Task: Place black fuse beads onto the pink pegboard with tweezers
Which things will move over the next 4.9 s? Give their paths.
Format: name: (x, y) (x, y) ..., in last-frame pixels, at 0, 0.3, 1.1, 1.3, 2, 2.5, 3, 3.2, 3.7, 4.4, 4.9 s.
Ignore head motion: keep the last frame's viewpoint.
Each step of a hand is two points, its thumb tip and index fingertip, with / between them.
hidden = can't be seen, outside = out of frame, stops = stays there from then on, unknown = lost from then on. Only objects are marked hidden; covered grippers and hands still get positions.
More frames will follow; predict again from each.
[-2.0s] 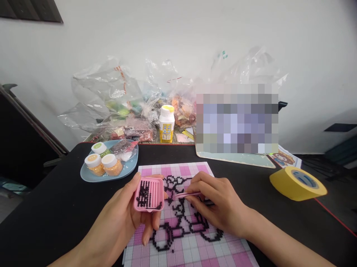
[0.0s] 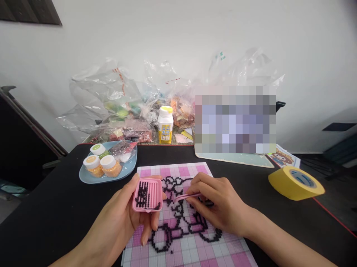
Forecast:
pink ribbed tray of black beads: (148, 194) (148, 195) (147, 195) (148, 194) (148, 195) (147, 194) (147, 194) (147, 194) (148, 193) (148, 195) (160, 206)
pink tweezers: (188, 197) (187, 199) (185, 201) (185, 202) (185, 202) (185, 203) (184, 203) (185, 202) (185, 202) (184, 196) (182, 200)
left hand: (145, 175)/(165, 202) (143, 175)/(165, 201) (144, 175)/(163, 200) (144, 175)/(163, 201) (143, 175)/(162, 201) (144, 173)/(164, 198) (142, 174)/(162, 194) (142, 174)/(161, 189) (144, 174)/(162, 185) (143, 174)/(160, 185) (155, 181)/(175, 184)
right hand: (190, 198)/(187, 197) (189, 200)/(188, 200) (186, 202)/(184, 203) (186, 203)/(184, 204) (186, 203)/(183, 203) (186, 203)/(183, 202) (187, 204)/(184, 202) (187, 203)/(184, 202) (187, 202)/(184, 201) (191, 197)/(184, 193) (191, 199)/(180, 196)

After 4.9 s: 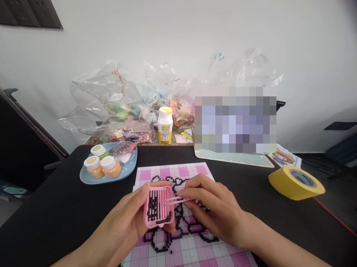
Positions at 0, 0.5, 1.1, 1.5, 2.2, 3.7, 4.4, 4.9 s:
pink ribbed tray of black beads: (159, 206) (153, 199) (144, 191) (146, 191) (146, 191) (142, 188) (145, 191) (146, 192)
left hand: (154, 181)/(174, 185) (149, 177)/(166, 182) (139, 172)/(154, 177) (142, 173)/(160, 176) (143, 174)/(158, 181) (138, 171)/(155, 176) (144, 173)/(159, 180) (144, 174)/(159, 180)
right hand: (190, 199)/(179, 196) (191, 196)/(181, 193) (185, 201)/(182, 203) (186, 202)/(183, 203) (189, 199)/(184, 197) (190, 198)/(183, 197) (185, 201)/(182, 203) (187, 199)/(182, 198)

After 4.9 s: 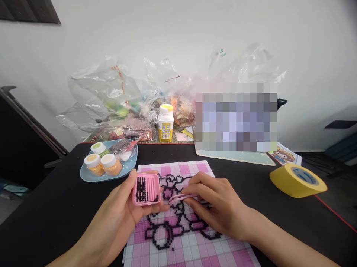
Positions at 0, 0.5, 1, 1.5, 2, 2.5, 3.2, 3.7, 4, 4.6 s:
pink ribbed tray of black beads: (147, 189) (162, 203) (164, 203) (147, 187) (148, 188) (148, 189) (148, 189) (148, 189) (147, 189) (145, 189)
left hand: (145, 172)/(160, 178) (153, 180)/(172, 180) (154, 180)/(174, 181) (142, 169)/(159, 177) (145, 169)/(159, 177) (146, 169)/(160, 178) (145, 169)/(162, 178) (146, 170)/(161, 183) (143, 170)/(161, 181) (141, 170)/(157, 184)
right hand: (188, 197)/(183, 196) (192, 198)/(181, 194) (192, 198)/(181, 195) (190, 196)/(187, 195) (187, 198)/(189, 200) (186, 198)/(187, 200) (186, 199)/(187, 200) (187, 199)/(186, 200) (186, 198)/(186, 199) (188, 195)/(188, 196)

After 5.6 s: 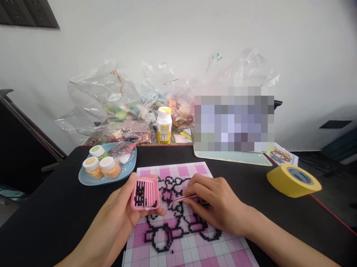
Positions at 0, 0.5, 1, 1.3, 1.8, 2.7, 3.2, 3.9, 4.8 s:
pink tweezers: (186, 197) (184, 199) (184, 201) (184, 202) (183, 201) (183, 200) (185, 199) (184, 201) (181, 204)
right hand: (186, 198)/(187, 199) (186, 200)/(186, 200) (185, 202)/(186, 202) (184, 203)/(184, 205) (184, 202)/(183, 203) (184, 201)/(184, 202) (186, 199)/(187, 200) (184, 202)/(186, 204) (182, 204)/(181, 205)

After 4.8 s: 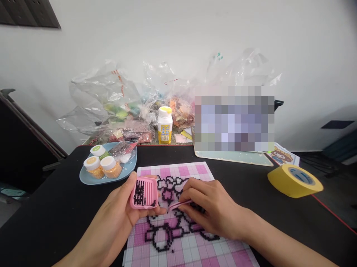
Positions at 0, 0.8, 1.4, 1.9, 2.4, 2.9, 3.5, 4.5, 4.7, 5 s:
pink ribbed tray of black beads: (144, 193) (144, 192) (144, 192) (145, 193) (147, 193) (148, 192) (146, 192) (158, 201) stops
pink tweezers: (182, 203) (183, 198) stops
left hand: (147, 173)/(159, 184) (146, 172)/(156, 181) (145, 172)/(155, 181) (147, 172)/(156, 184) (148, 174)/(159, 182) (149, 172)/(161, 181) (146, 172)/(159, 183) (152, 178)/(170, 179) stops
right hand: (183, 204)/(182, 205) (183, 199)/(182, 199) (183, 199)/(183, 200) (182, 199)/(183, 200) (182, 200)/(182, 199) (182, 200)/(182, 200) (185, 197)/(183, 194) (189, 197)/(185, 194) stops

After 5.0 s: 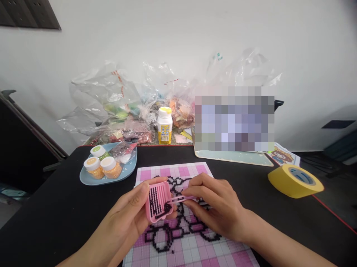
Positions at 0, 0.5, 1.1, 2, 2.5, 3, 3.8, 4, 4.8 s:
pink ribbed tray of black beads: (159, 202) (159, 203) (142, 189) (145, 195) (144, 195) (146, 196) (146, 196) (145, 196) (157, 203)
left hand: (152, 180)/(168, 179) (152, 181)/(168, 179) (140, 170)/(154, 175) (146, 174)/(157, 188) (148, 175)/(159, 189) (147, 177)/(163, 186) (147, 176)/(161, 186) (146, 176)/(160, 189) (151, 180)/(169, 184)
right hand: (189, 198)/(184, 195) (189, 198)/(184, 196) (188, 195)/(185, 195) (186, 203)/(184, 203) (185, 204)/(184, 205) (186, 204)/(183, 206) (186, 203)/(182, 203) (187, 202)/(183, 200) (189, 198)/(184, 196)

